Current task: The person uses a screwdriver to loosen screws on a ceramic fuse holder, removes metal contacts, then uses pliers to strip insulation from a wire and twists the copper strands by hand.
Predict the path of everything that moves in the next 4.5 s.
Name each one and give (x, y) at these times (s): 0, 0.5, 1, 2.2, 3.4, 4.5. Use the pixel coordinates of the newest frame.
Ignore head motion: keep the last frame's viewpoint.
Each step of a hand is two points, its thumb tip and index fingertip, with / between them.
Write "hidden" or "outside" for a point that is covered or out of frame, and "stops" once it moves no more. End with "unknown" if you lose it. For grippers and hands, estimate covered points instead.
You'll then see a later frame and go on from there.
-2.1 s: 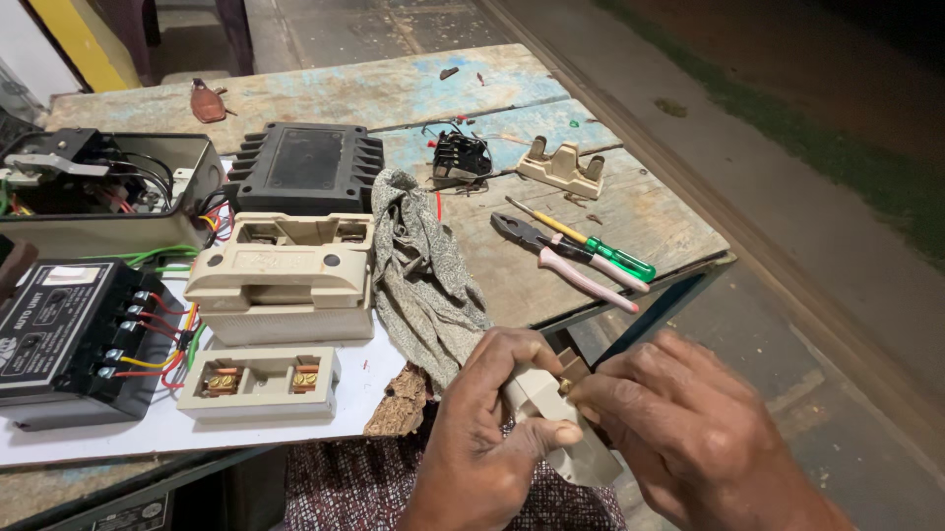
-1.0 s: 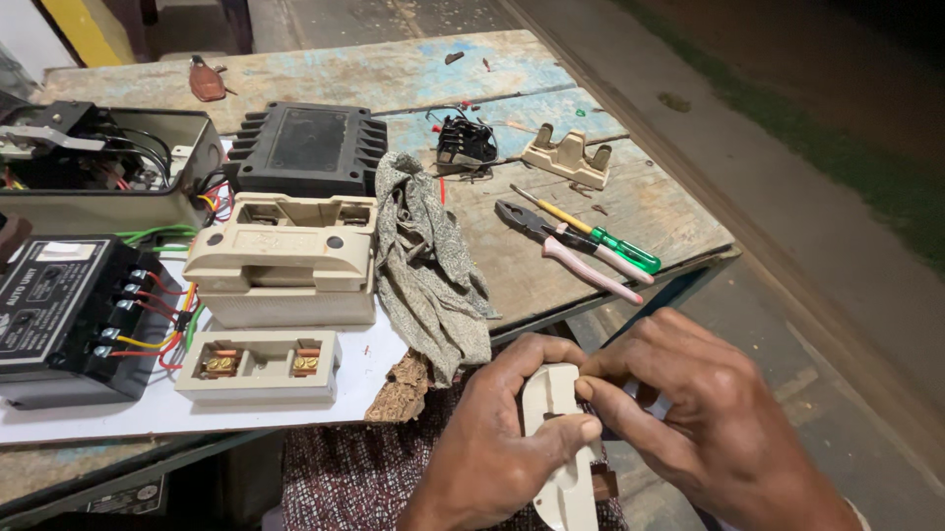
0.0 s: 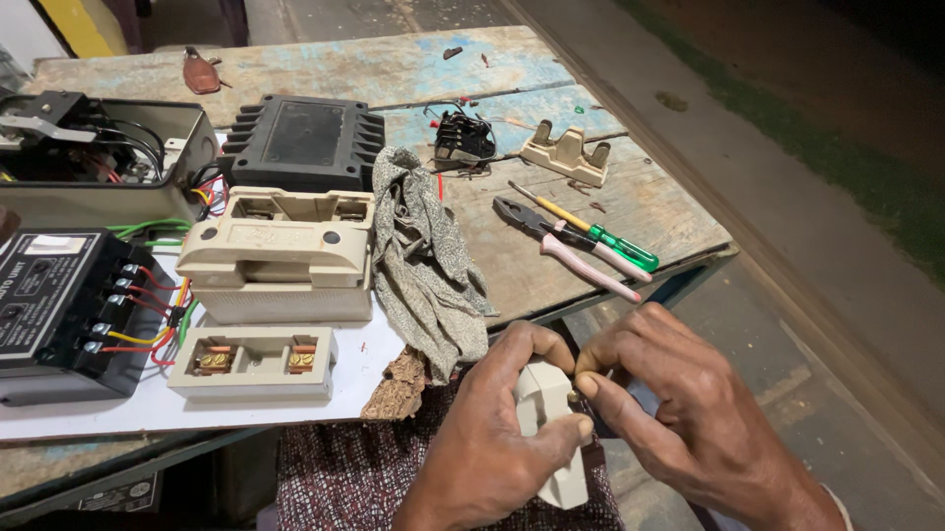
white ceramic fuse carrier with metal contacts: (552, 423) (561, 404) (543, 378) (421, 329) (424, 331) (436, 333)
yellow and green screwdriver: (583, 226) (583, 226) (588, 221) (532, 392) (552, 394) (564, 398)
left hand: (586, 427)/(574, 373) (583, 425)/(582, 358) (561, 393)/(541, 336) (440, 332)/(392, 312) (437, 340)/(395, 311) (437, 348)/(415, 324)
right hand: (585, 387)/(590, 373) (581, 391)/(582, 361) (626, 268)/(619, 260) (582, 432)/(578, 391) (608, 448)/(595, 391) (605, 424)/(612, 404)

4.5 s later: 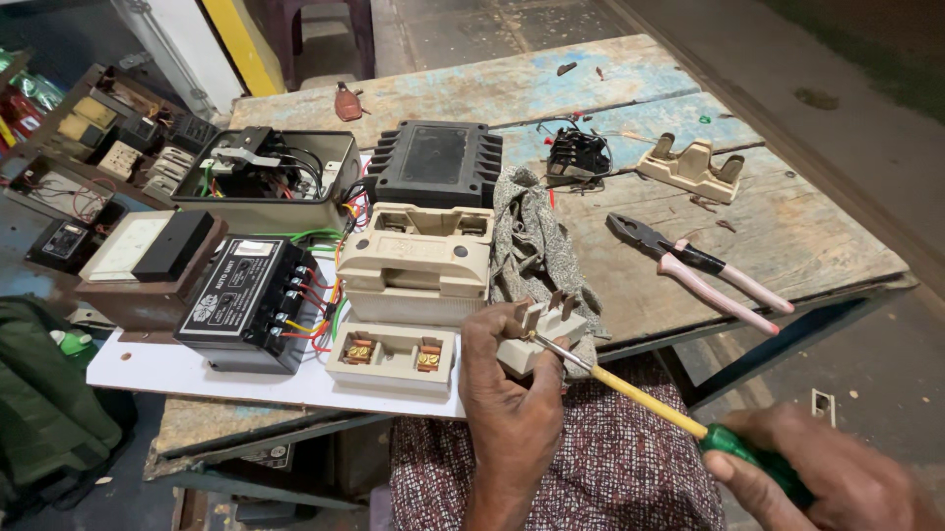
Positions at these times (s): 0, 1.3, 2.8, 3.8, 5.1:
left hand: (543, 352)/(525, 328) (541, 354)/(523, 331) (547, 358)/(504, 299) (549, 359)/(542, 305) (545, 358)/(538, 307)
right hand: (717, 447)/(725, 428) (712, 461)/(710, 428) (711, 472)/(707, 430) (708, 470)/(704, 419) (680, 460)/(683, 443)

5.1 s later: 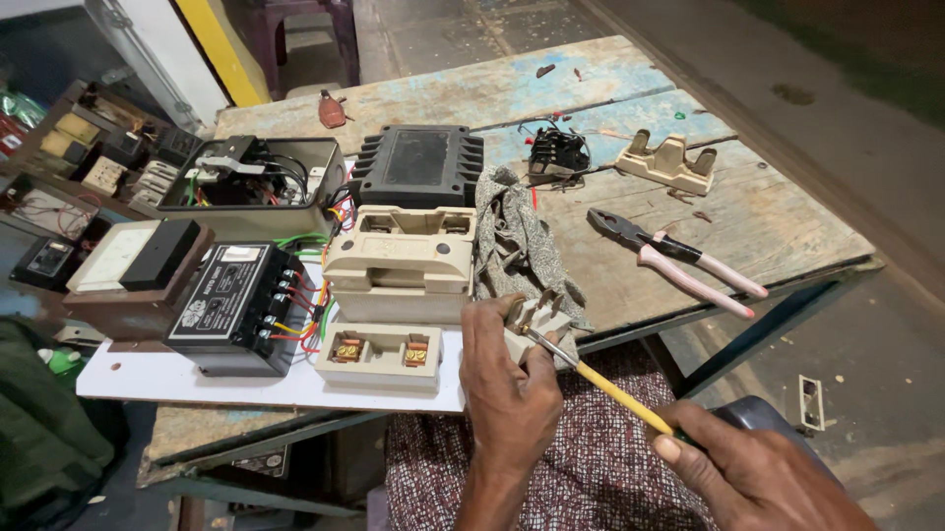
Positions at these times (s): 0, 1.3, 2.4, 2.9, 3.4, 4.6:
white ceramic fuse carrier with metal contacts: (537, 327) (541, 325) (611, 406) (611, 408) (610, 410) (616, 422)
yellow and green screwdriver: (633, 406) (633, 380) (674, 329) (675, 328) (705, 295) (699, 308)
left hand: (528, 350)/(519, 301) (524, 344)/(507, 281) (642, 398)/(608, 342) (645, 399)/(607, 345) (644, 397)/(612, 350) (640, 404)/(613, 359)
right hand: (661, 443)/(665, 427) (687, 432)/(674, 391) (639, 374)/(624, 332) (635, 354)/(633, 334) (635, 368)/(647, 357) (646, 372)/(637, 350)

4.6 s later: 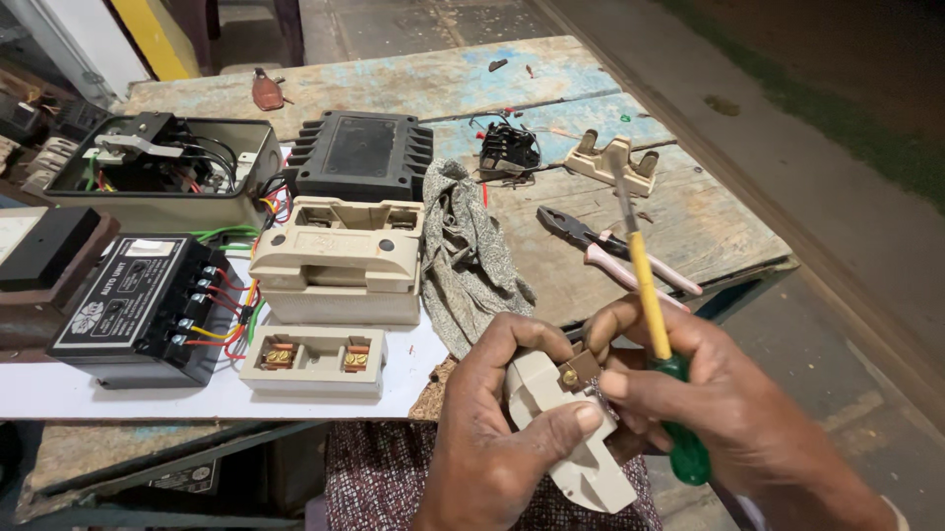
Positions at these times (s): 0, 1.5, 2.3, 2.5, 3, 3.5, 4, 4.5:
white ceramic fuse carrier with metal contacts: (569, 428) (571, 403) (529, 408) (529, 408) (520, 407) (508, 408) (506, 409) (521, 382)
yellow and green screwdriver: (651, 310) (666, 406) outside outside outside (660, 412) (592, 458) (630, 376)
left hand: (594, 412)/(567, 363) (492, 350)/(543, 346) (424, 355)/(513, 367) (429, 354)/(516, 370) (427, 354)/(505, 368) (392, 337)/(457, 350) (400, 336)/(469, 352) (483, 355)/(520, 316)
right hand: (599, 375)/(590, 351) (583, 454)/(604, 370) (538, 508)/(538, 458) (547, 509)/(540, 447) (553, 502)/(540, 449) (594, 473)/(588, 417) (563, 482)/(546, 431) (569, 417)/(564, 381)

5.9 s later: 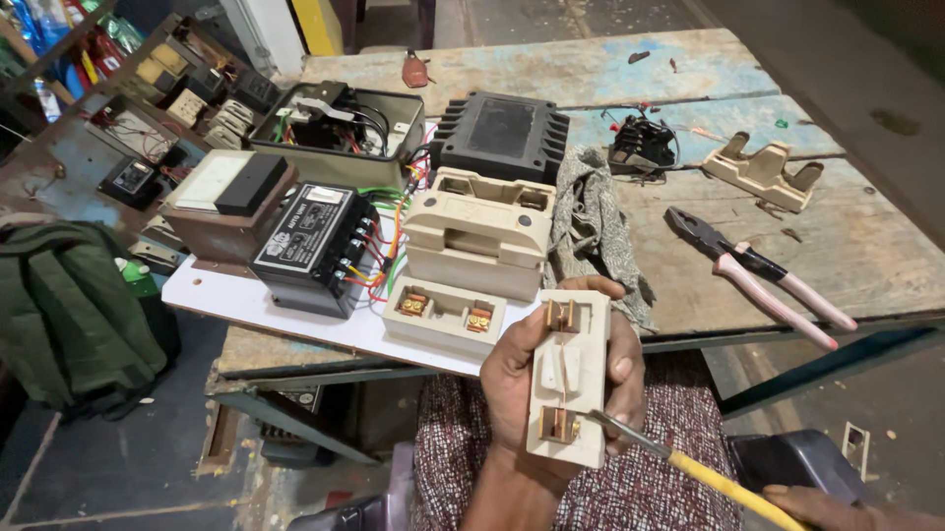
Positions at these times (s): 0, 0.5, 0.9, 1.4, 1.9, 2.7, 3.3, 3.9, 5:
white ceramic fuse carrier with metal contacts: (569, 376) (579, 375) (584, 378) (594, 380) (603, 389) (606, 390) (608, 386) (624, 387) (635, 378)
yellow and green screwdriver: (732, 490) (726, 507) (737, 506) (727, 513) outside outside (752, 526) (761, 520) (670, 380)
left hand: (532, 307)/(614, 290) (546, 309)/(634, 299) (553, 307)/(640, 302) (562, 316)/(643, 314) (586, 325)/(658, 334) (573, 325)/(654, 335) (570, 305)/(650, 316) (611, 317)/(665, 326) (596, 317)/(601, 301)
right hand: outside/(768, 503) outside/(774, 522) outside outside outside outside outside/(828, 519) outside/(839, 515) (633, 479)/(675, 402)

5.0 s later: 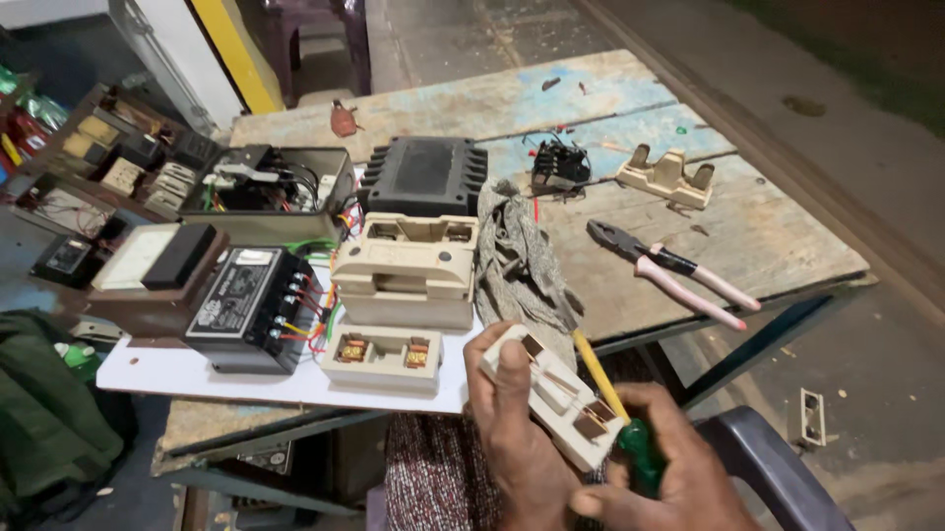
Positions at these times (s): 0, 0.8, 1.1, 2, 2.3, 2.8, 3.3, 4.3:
white ceramic fuse carrier with metal contacts: (552, 397) (588, 378) (513, 356) (500, 360) (506, 361) (514, 363) (541, 365) (529, 357)
yellow and green screwdriver: (604, 388) (636, 309) (655, 429) (684, 451) (686, 451) (688, 446) (703, 450) (746, 404)
left hand: (505, 346)/(518, 327) (553, 357)/(570, 309) (487, 342)/(519, 289) (462, 351)/(528, 307) (467, 352)/(535, 306) (492, 353)/(532, 282) (528, 362)/(548, 303) (505, 334)/(516, 284)
right hand: (581, 491)/(613, 408) (656, 370)/(653, 324) (705, 471)/(700, 435) (764, 502)/(743, 450) (770, 510)/(741, 462) (782, 497)/(752, 441) (777, 492)/(759, 444) (777, 419)/(768, 409)

